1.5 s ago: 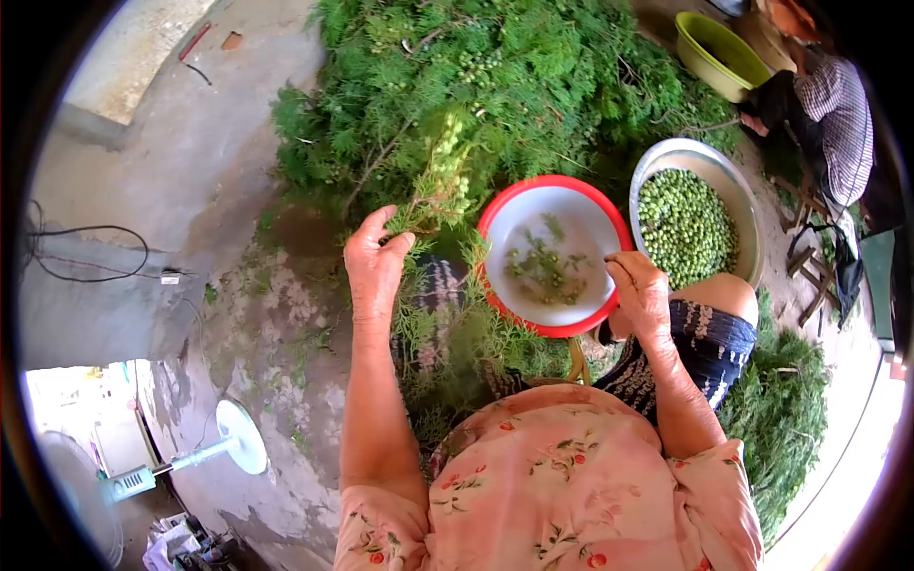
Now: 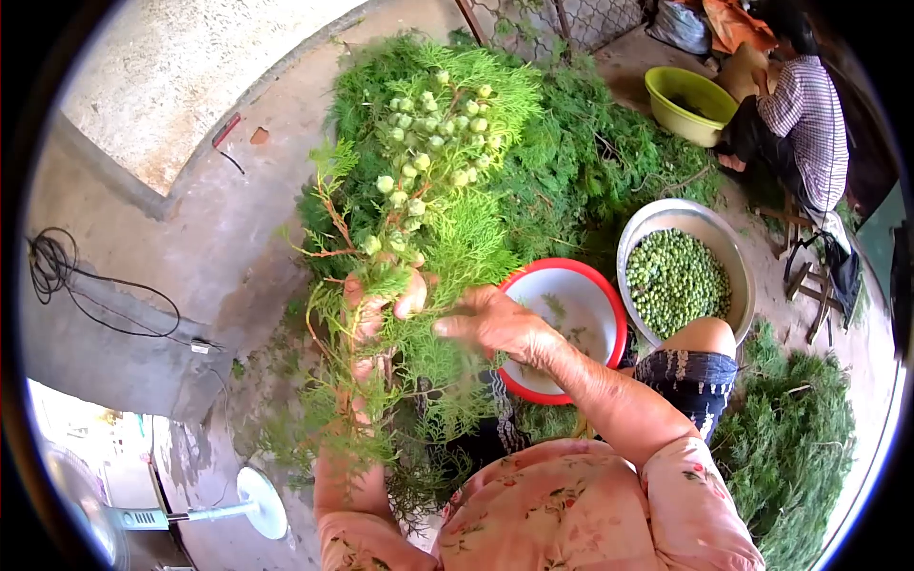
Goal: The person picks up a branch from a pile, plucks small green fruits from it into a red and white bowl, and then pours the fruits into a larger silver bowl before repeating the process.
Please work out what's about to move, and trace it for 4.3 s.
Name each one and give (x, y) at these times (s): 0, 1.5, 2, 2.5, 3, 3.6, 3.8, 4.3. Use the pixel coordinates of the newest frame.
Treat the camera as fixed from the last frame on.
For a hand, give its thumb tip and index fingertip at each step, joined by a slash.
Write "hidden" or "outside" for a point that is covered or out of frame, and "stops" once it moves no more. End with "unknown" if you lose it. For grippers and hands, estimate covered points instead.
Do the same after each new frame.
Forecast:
cypress branch with green fruits: (407, 257) (426, 317) (446, 309) (420, 326) (428, 316) (475, 288) (493, 287) (469, 275)
left hand: (385, 274)/(418, 251) (423, 354)/(440, 316) (449, 330)/(466, 297) (422, 323)/(445, 301) (421, 328)/(442, 322) (473, 316)/(492, 305) (493, 310)/(503, 303) (286, 238)/(286, 223)
right hand: (434, 326)/(444, 330) (568, 324)/(563, 312) (477, 368)/(471, 335) (541, 309)/(537, 302) (546, 311)/(543, 299) (523, 289)/(498, 255) (539, 282)/(518, 275) (549, 290)/(559, 271)

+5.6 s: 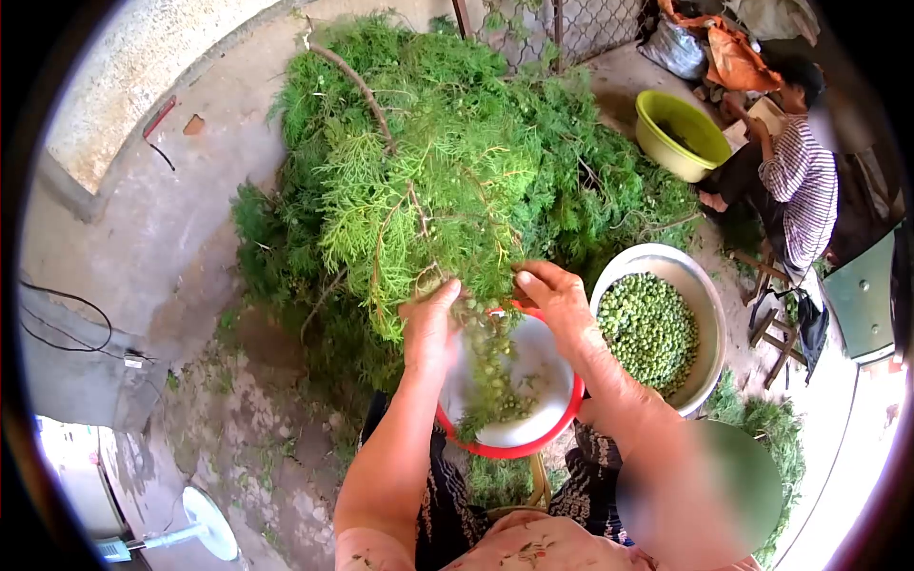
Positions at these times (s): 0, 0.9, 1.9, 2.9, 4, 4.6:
cypress branch with green fruits: (436, 236) (429, 243) (471, 241) (471, 245) (483, 252) (490, 259)
left hand: (455, 278)/(451, 276) (438, 269)/(435, 271) (471, 260)/(474, 275) (474, 262)/(479, 281) (480, 266)/(486, 287) (490, 276)/(495, 293)
right hand: (519, 280)/(516, 270) (485, 293)/(486, 278) (477, 333)/(487, 321) (487, 347)/(489, 344) (493, 356)/(492, 339) (516, 369)/(524, 360)

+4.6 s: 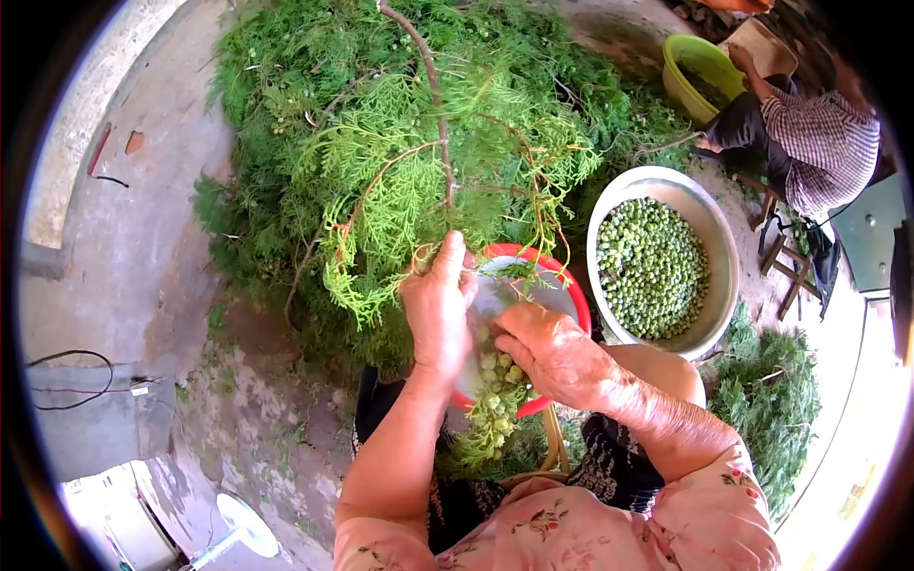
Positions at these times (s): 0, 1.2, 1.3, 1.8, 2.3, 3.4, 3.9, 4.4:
cypress branch with green fruits: (448, 211) (400, 209) (398, 208) (394, 204) (388, 204) (367, 219) (392, 214) (404, 211)
left hand: (451, 234)/(462, 253) (408, 229)/(415, 245) (402, 227)/(410, 242) (398, 225)/(413, 245) (392, 221)/(404, 243) (372, 230)/(390, 246) (397, 227)/(419, 248) (429, 230)/(429, 252)
right hand: (500, 345)/(509, 332) (470, 340)/(465, 308) (472, 329)/(467, 309) (470, 331)/(494, 336) (491, 352)/(495, 349) (466, 336)/(475, 306) (463, 325)/(458, 310) (470, 329)/(466, 316)

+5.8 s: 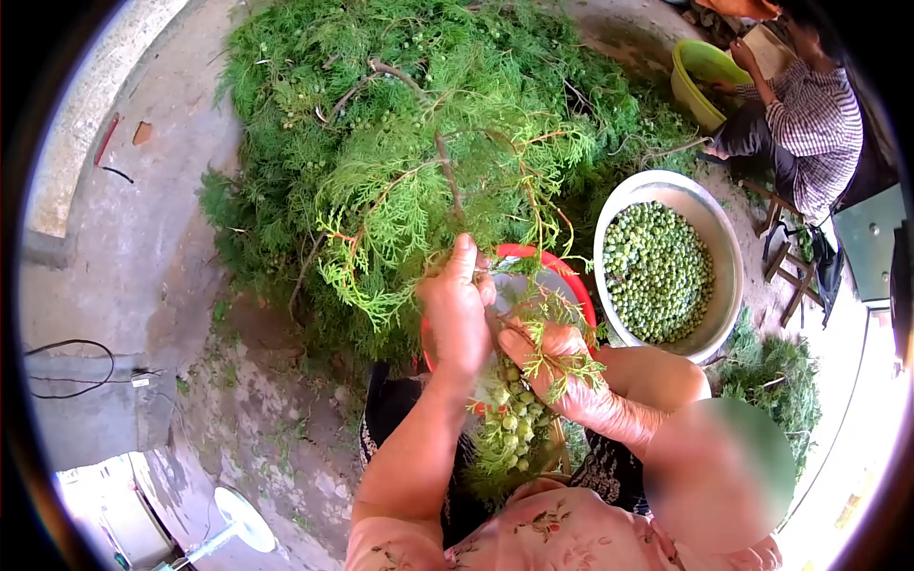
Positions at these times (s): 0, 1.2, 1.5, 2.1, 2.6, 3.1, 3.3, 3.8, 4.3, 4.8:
cypress branch with green fruits: (457, 226) (359, 244) (361, 229) (374, 219) (396, 204) (399, 206) (404, 206) (418, 207) (419, 206) (426, 214)
left hand: (463, 236)/(477, 263) (334, 232)/(366, 245) (339, 224)/(376, 235) (384, 221)/(400, 224) (411, 220)/(418, 223) (393, 210)/(401, 233) (403, 211)/(411, 235) (414, 207)/(430, 215) (417, 212)/(431, 224) (423, 214)/(438, 228)
right hand: (509, 358)/(498, 336) (505, 333)/(494, 319) (486, 343)/(473, 322) (487, 322)/(473, 299) (463, 343)/(477, 328) (471, 337)/(474, 340) (476, 337)/(476, 350) (486, 319)/(494, 315) (488, 335)/(494, 334) (501, 360)/(504, 366)

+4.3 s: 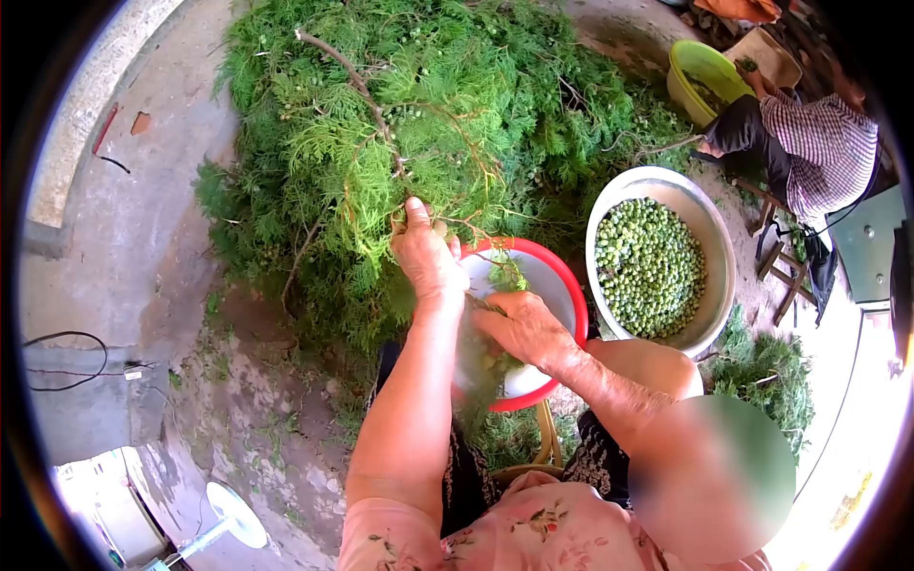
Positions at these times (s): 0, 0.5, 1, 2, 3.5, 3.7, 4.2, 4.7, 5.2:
cypress branch with green fruits: (411, 193) (418, 201) (392, 206) (339, 241) (446, 245) (432, 250) (420, 248) (421, 248) (412, 263)
left hand: (409, 199)/(423, 211) (415, 201)/(430, 215) (389, 208)/(407, 220) (311, 223)/(327, 255) (423, 252)/(407, 235) (439, 254)/(463, 260) (415, 229)/(428, 235) (436, 236)/(438, 246) (408, 244)/(420, 249)
right hand: (477, 321)/(483, 321) (490, 344)/(493, 351) (498, 364)/(509, 377) (532, 316)/(519, 307) (506, 267)/(492, 265) (487, 285)/(471, 278) (497, 275)/(487, 269) (488, 291)/(476, 279) (457, 316)/(467, 319)

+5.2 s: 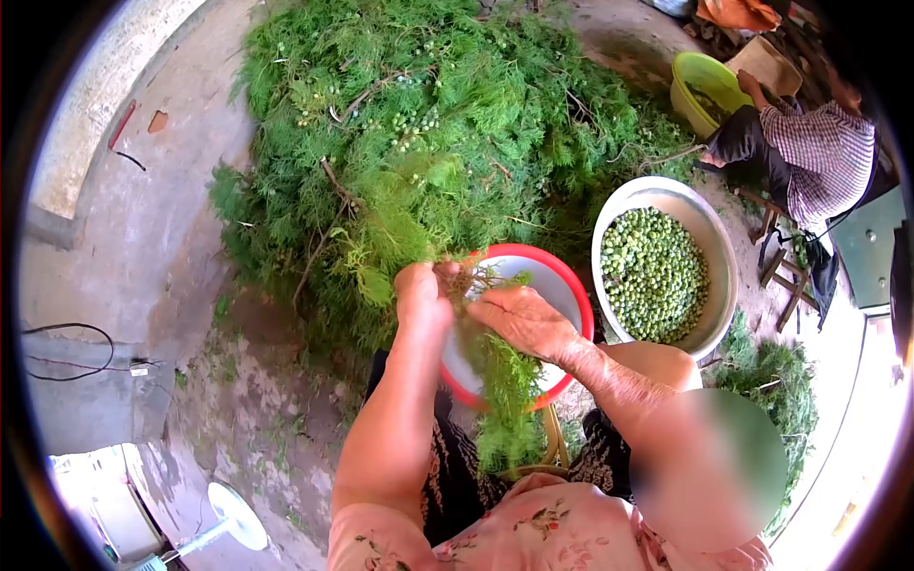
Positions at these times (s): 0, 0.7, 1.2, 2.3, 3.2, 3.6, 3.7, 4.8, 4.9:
cypress branch with green fruits: (428, 264) (410, 257) (413, 251) (403, 272) (401, 393) (402, 411) (398, 410) (409, 389) (408, 395)
left hand: (425, 246)/(437, 251) (394, 235)/(410, 245) (413, 234)/(425, 245) (385, 262)/(404, 264) (418, 397)/(422, 391) (416, 413)/(412, 399) (418, 415)/(413, 401) (440, 408)/(443, 410) (436, 407)/(441, 420)
right hand: (473, 312)/(481, 316) (519, 320)/(511, 313) (490, 331)/(500, 332) (534, 357)/(522, 342) (464, 456)/(455, 444) (513, 399)/(508, 373) (517, 400)/(510, 371) (465, 441)/(459, 430) (467, 441)/(463, 433)

